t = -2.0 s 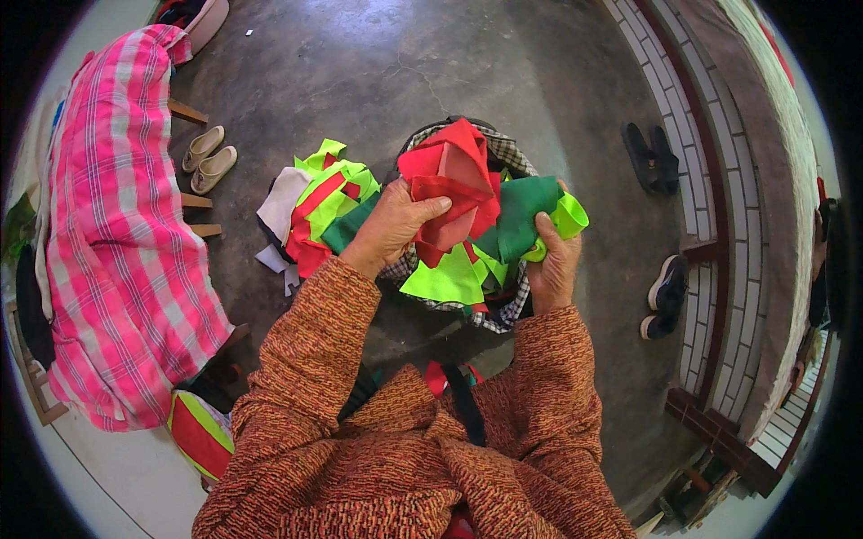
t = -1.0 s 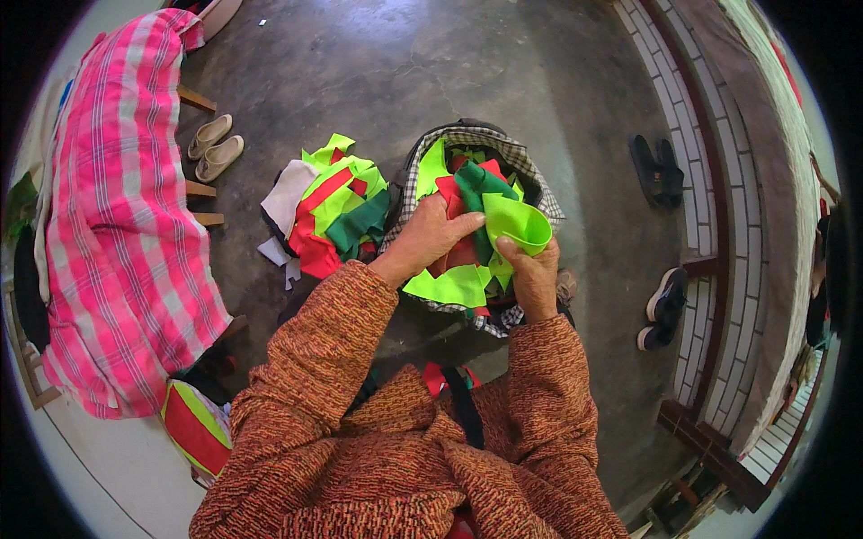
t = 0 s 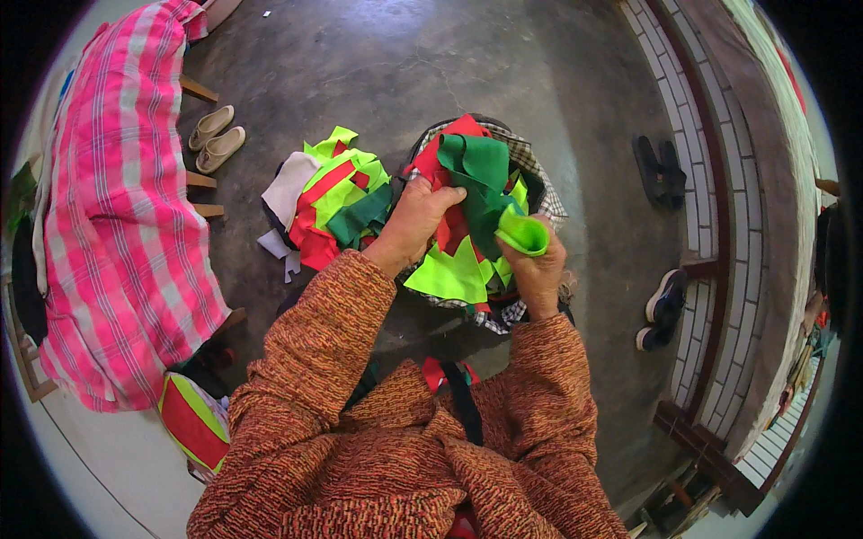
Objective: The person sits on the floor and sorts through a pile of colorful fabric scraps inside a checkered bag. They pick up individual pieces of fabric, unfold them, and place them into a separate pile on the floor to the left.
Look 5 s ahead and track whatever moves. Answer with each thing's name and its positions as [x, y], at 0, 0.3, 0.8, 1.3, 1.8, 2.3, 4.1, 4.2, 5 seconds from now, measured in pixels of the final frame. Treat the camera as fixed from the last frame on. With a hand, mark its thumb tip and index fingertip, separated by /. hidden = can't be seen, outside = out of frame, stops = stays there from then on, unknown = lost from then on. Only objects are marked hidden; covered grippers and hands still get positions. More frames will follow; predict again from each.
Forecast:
red fabric scrap: [437, 162] [422, 165] [436, 170] [437, 160] [237, 156] hidden [292, 184] stops
dark green fabric scrap: [479, 182] [468, 175] [474, 185] [466, 164] [252, 148] [320, 207] stops
neon green fabric scrap: [522, 233] [474, 263] [534, 217] [501, 200] [301, 154] [368, 210] stops
bunch of red, neon green and grey scraps: hidden hidden hidden hidden [462, 250] [462, 250] [507, 234] stops
left hand: [464, 188]/[475, 172] [465, 185]/[468, 161] [471, 198]/[480, 178] [459, 200]/[457, 176] [274, 163]/[266, 148] [293, 141]/[271, 123] [520, 253]/[513, 210] [513, 247]/[512, 209] [503, 244]/[508, 195]
right hand: [501, 239]/[511, 225] [469, 268]/[470, 244] [571, 220]/[542, 195] [496, 241]/[507, 199] [546, 212]/[554, 196] [501, 227]/[518, 206] [556, 231]/[541, 208] [557, 229]/[543, 207] [533, 221]/[533, 217]

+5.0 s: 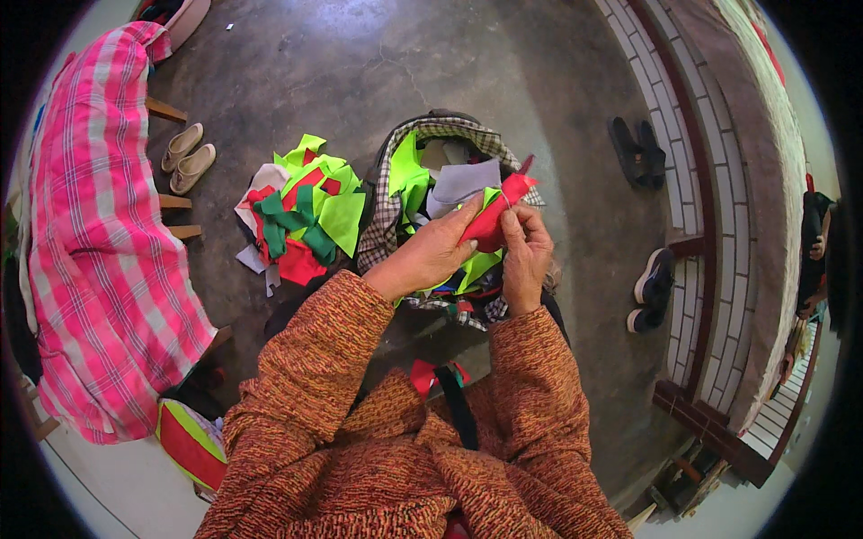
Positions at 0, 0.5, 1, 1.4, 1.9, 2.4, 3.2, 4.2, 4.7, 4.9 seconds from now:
bunch of red, neon green and grey scraps: [483, 232] [453, 241] [443, 201] [468, 210] [478, 214] [461, 204] [464, 194] [452, 194] [468, 195] [484, 194]
left hand: [476, 243]/[478, 192] [443, 237]/[462, 200] [396, 167]/[430, 170] [432, 177]/[464, 187] [451, 202]/[462, 180] [449, 188]/[463, 174] [404, 158]/[444, 150] [385, 147]/[412, 135] [446, 177]/[481, 177] [443, 173]/[484, 180]
right hand: [506, 216]/[506, 212] [570, 214]/[556, 216] [552, 207]/[505, 192] [506, 232]/[506, 204] [525, 229]/[519, 195] [445, 252]/[487, 187] [511, 213]/[531, 175] [571, 211]/[555, 189] [466, 235]/[487, 201] [495, 222]/[498, 200]

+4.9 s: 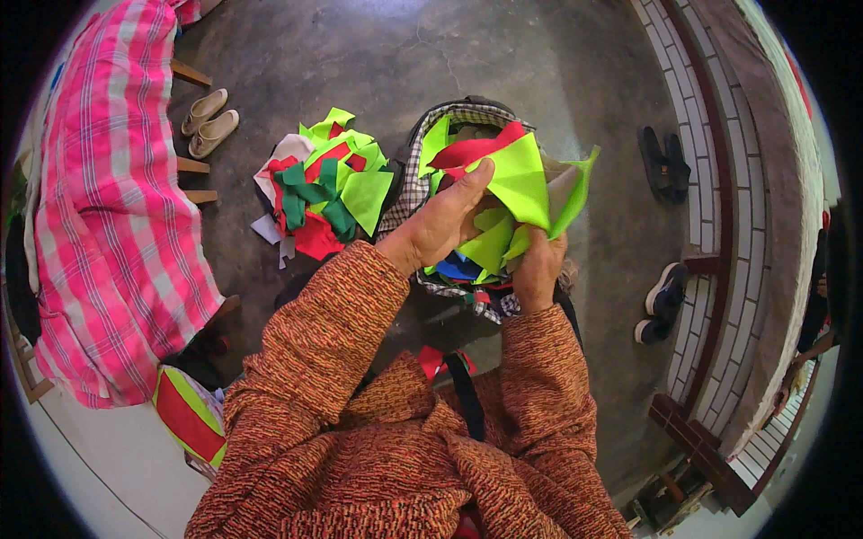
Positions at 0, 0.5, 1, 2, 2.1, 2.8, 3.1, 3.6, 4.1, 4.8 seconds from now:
bunch of red, neon green and grey scraps: [516, 186] [527, 195] [530, 185] [320, 181] stops
long dark green fabric scrap: hidden hidden [427, 195] [467, 200] [472, 202] [515, 194] [514, 214] [528, 198] [513, 186] [480, 181]
left hand: [486, 159]/[522, 171] [499, 176]/[515, 174] [514, 210]/[506, 194] [374, 109]/[381, 101] [384, 110]/[392, 104] [432, 133]/[436, 129] [495, 200]/[485, 169] [479, 190]/[490, 165] [461, 183]/[457, 164] [482, 178]/[472, 170]
right hand: [528, 214]/[532, 193] [531, 212]/[534, 191] [531, 206]/[530, 188] [471, 228]/[473, 202] [473, 231]/[472, 207] [536, 218]/[539, 206] [552, 221]/[536, 202] [600, 226]/[580, 200] [571, 209]/[582, 194] [458, 233]/[478, 179]

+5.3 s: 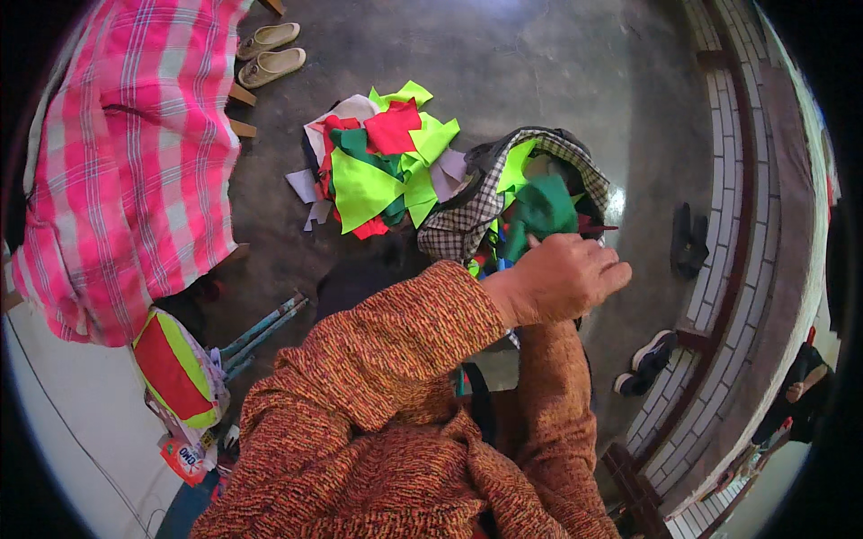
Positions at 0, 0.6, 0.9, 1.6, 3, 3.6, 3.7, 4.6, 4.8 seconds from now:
long dark green fabric scrap: [542, 213] [413, 157] stops
long grey fabric strip: hidden [544, 242] [539, 244] [579, 243] [603, 247] [598, 223] [597, 225] [585, 200] [512, 158]
small neon green fabric scrap: [531, 283] [531, 283] [531, 283] [561, 296] [528, 258] [509, 258] stops
left hand: [600, 285]/[611, 274] [560, 158]/[564, 145] [550, 151]/[554, 140] [557, 155]/[559, 148] [597, 235]/[594, 223] [558, 172]/[563, 170] [559, 173]/[560, 168] [574, 195]/[567, 176] [478, 65]/[497, 47]
right hand: [512, 248]/[521, 229] [531, 256]/[560, 233] [533, 262]/[547, 245] [595, 263]/[603, 252] [627, 265]/[614, 238] [640, 269]/[635, 244] [642, 270]/[635, 243] [624, 252]/[618, 240] [605, 242]/[603, 234]

